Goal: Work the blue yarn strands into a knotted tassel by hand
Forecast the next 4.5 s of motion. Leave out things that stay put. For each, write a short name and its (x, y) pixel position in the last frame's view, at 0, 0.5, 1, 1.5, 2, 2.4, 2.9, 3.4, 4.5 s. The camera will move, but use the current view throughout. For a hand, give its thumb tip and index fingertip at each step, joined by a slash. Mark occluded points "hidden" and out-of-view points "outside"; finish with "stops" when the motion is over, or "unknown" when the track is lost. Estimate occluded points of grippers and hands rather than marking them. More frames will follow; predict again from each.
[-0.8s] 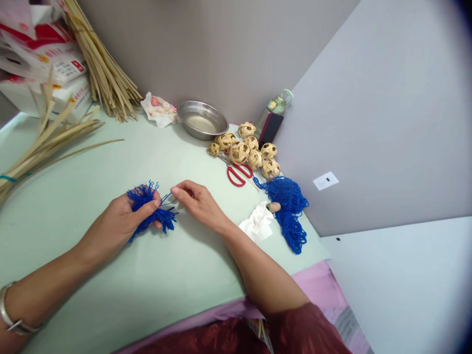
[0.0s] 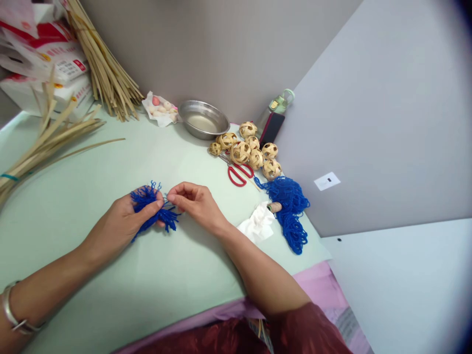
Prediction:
right hand: (156, 199)/(168, 199) (164, 196)/(169, 200) (157, 195)/(173, 199) (163, 193)/(174, 193) (155, 202)/(171, 202) (157, 204)/(166, 197) (157, 205)/(164, 201) (164, 207)/(167, 203) (161, 191)/(168, 195)

